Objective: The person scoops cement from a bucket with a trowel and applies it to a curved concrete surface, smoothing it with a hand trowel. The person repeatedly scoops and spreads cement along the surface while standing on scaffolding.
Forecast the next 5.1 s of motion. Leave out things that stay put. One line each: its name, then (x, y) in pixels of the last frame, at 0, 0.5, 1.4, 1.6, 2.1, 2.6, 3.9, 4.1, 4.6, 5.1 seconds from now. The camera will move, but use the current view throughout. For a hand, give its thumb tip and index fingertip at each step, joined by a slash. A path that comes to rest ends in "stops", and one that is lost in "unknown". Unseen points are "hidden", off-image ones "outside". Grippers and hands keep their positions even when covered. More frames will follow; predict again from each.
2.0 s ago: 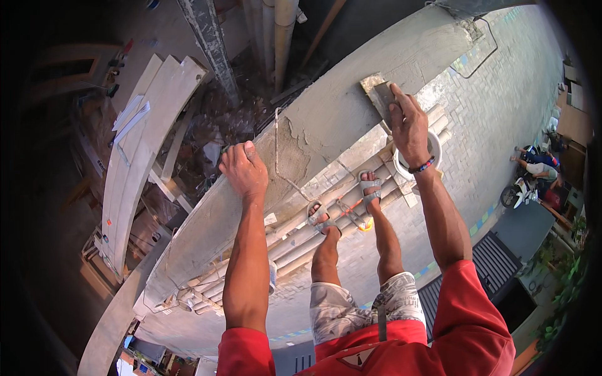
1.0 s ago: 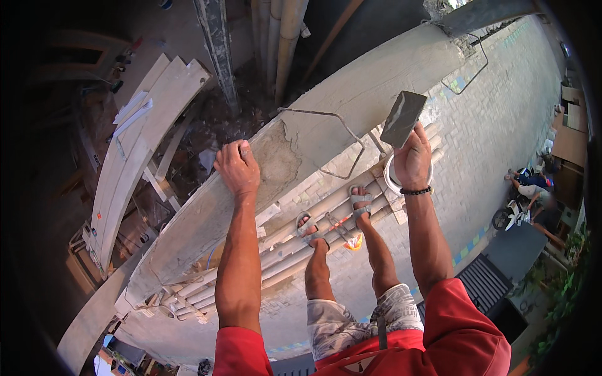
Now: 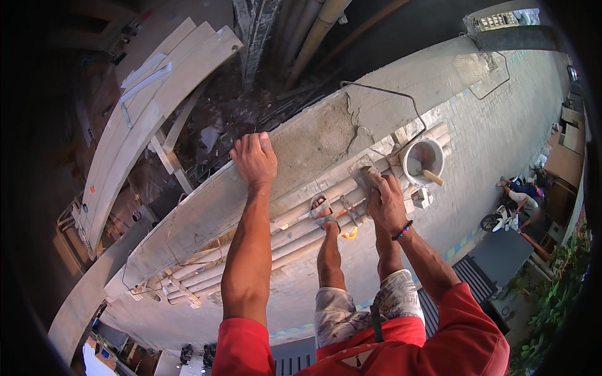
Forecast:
rectangular hand trowel: (368, 182) (351, 134) (299, 199) (372, 140) (419, 175) (430, 128) (396, 112) (407, 158) (404, 106) (420, 161)
left hand: (264, 134)/(260, 139) (263, 134)/(259, 139) (260, 134)/(255, 140) (260, 135)/(255, 140) (255, 137)/(250, 142) (256, 133)/(248, 132) (327, 138)/(330, 120) (287, 136)/(282, 117) (247, 135)/(232, 130) (251, 137)/(237, 131)
right hand: (377, 192)/(376, 170) (356, 155)/(362, 127) (316, 211)/(313, 184) (374, 157)/(382, 135) (425, 186)/(429, 166) (436, 138)/(436, 124) (399, 130)/(407, 112) (416, 171)/(419, 151) (409, 119)/(417, 102) (423, 172)/(426, 156)

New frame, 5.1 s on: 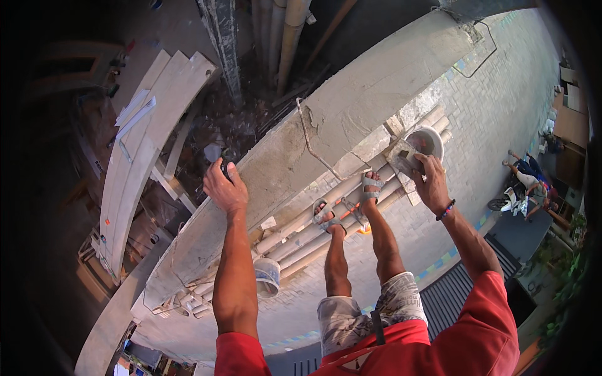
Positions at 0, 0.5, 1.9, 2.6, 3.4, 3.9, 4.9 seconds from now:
rectangular hand trowel: (406, 159) (361, 93) (416, 75) (339, 126) (343, 101) (403, 69) (367, 29)
left hand: (230, 164)/(218, 159) (226, 165)/(217, 163) (224, 170)/(217, 168) (222, 173)/(219, 175) (223, 173)/(223, 175) (227, 173)/(227, 174) (233, 170)/(234, 172)
right hand: (411, 170)/(412, 152) (374, 114)/(373, 92) (426, 83)/(427, 69) (365, 126)/(358, 106) (371, 99)/(363, 80) (415, 69)/(406, 55) (371, 18)/(363, 14)

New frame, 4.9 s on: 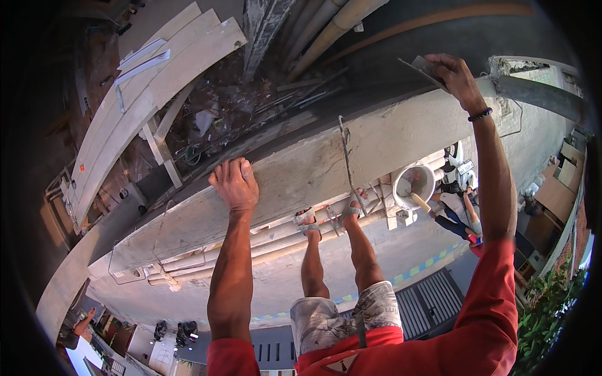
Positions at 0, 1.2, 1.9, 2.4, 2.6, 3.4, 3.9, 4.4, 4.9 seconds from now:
rectangular hand trowel: (424, 71) (379, 106) (471, 96) (451, 126) (493, 125) (494, 107) (397, 139) (379, 145) (441, 177)
left hand: (246, 161)/(244, 162) (238, 159)/(236, 160) (236, 161)/(233, 161) (234, 162)/(233, 163) (237, 159)/(236, 159) (230, 159)/(227, 160) (230, 162)/(227, 162) (238, 157)/(237, 157) (245, 154)/(242, 152)
right hand: (434, 64)/(427, 56) (385, 131)/(389, 99) (473, 104)/(479, 95) (456, 139)/(463, 124) (493, 129)/(500, 123) (495, 115)/(501, 107) (414, 156)/(418, 136) (390, 162)/(398, 143) (444, 192)/(441, 173)

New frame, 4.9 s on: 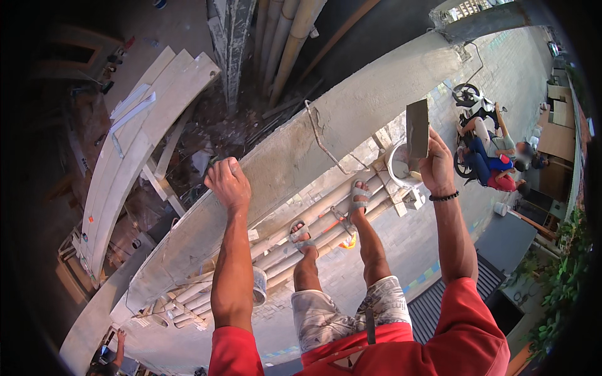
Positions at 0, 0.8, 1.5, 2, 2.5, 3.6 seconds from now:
rectangular hand trowel: (418, 129) (359, 133) (363, 173) (353, 193) (376, 147) (283, 111)
left hand: (234, 160)/(232, 161) (282, 106)/(275, 94) (227, 176)/(223, 171) (225, 180)/(222, 176) stops
right hand: (425, 140)/(417, 126) (364, 144)/(371, 125) (370, 180)/(369, 166) (358, 202)/(357, 186) (375, 156)/(383, 149) (293, 117)/(282, 102)

